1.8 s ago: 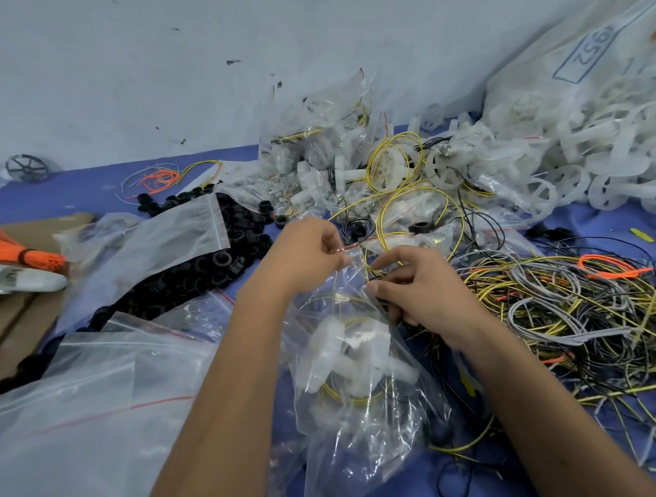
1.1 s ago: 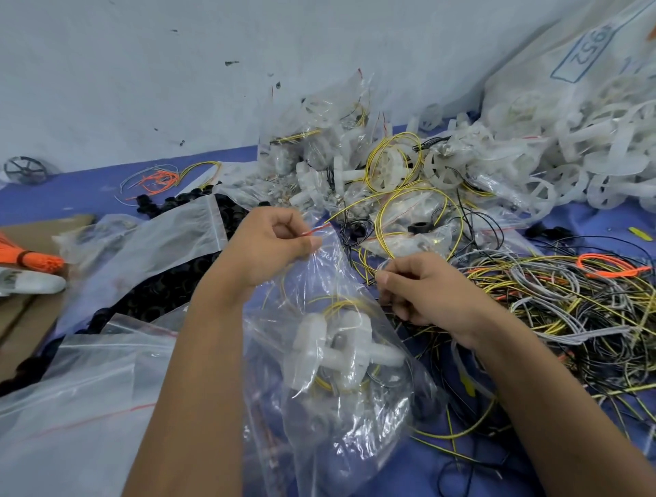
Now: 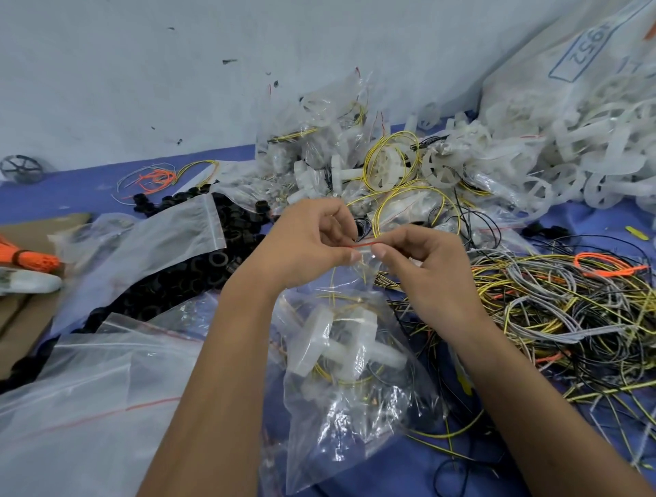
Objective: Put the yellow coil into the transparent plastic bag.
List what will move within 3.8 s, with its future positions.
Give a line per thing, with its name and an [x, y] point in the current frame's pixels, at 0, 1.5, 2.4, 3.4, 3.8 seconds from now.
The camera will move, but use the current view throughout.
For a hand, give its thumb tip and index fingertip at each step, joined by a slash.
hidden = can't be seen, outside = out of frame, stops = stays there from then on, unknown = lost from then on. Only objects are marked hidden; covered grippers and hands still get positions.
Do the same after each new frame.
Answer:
left hand: [358, 258]/[350, 242] [361, 258]/[356, 261] [360, 261]/[359, 260] [354, 260]/[356, 259] [352, 261]/[351, 259]
right hand: [375, 246]/[371, 249] [373, 252]/[371, 256] stops

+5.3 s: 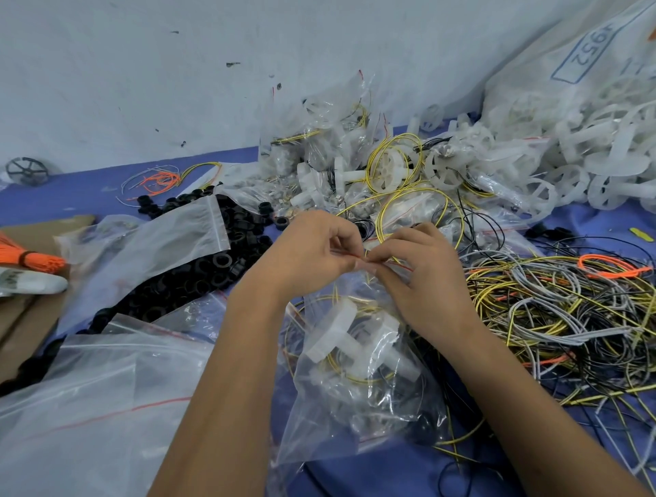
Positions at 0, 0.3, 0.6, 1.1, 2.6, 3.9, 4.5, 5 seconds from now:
clear zip bag with yellow coil and white plastic parts: [359, 359] [359, 357] [358, 357] [360, 354] [358, 355] [360, 354] [357, 353] [349, 345]
left hand: [359, 266]/[358, 265] [345, 260]/[341, 256] [347, 266]/[343, 263] [339, 259]/[337, 253] [350, 256]/[344, 254] [363, 263]/[356, 260] [346, 259]/[336, 257] [318, 237]/[310, 242]
right hand: [369, 265]/[370, 262] [373, 263]/[376, 266] [372, 270]/[372, 264] [371, 267]/[374, 262] [364, 261]/[366, 259] [368, 261]/[370, 259] [370, 263]/[375, 264] [381, 257]/[386, 262]

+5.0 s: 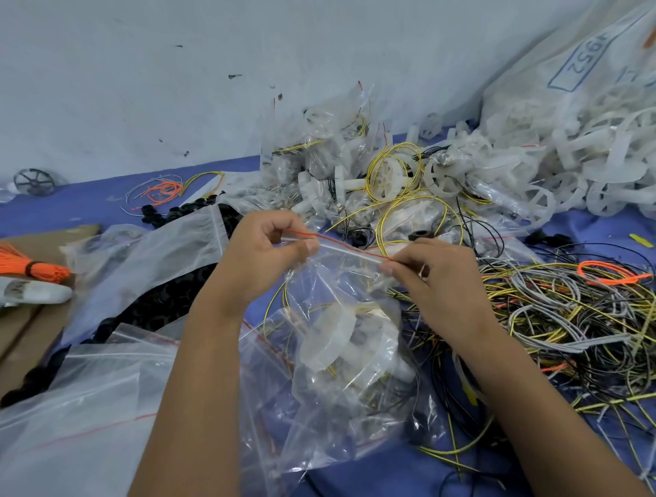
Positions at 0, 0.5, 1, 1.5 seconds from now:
clear zip bag with yellow coil and white plastic parts: [351, 353] [354, 348] [345, 289] [295, 177]
left hand: [318, 246]/[311, 250] [348, 270]/[350, 282] [309, 238]/[314, 262] [210, 175]/[251, 178]
right hand: [381, 264]/[386, 269] [399, 245]/[408, 258] [369, 264]/[353, 243] [332, 187]/[340, 173]

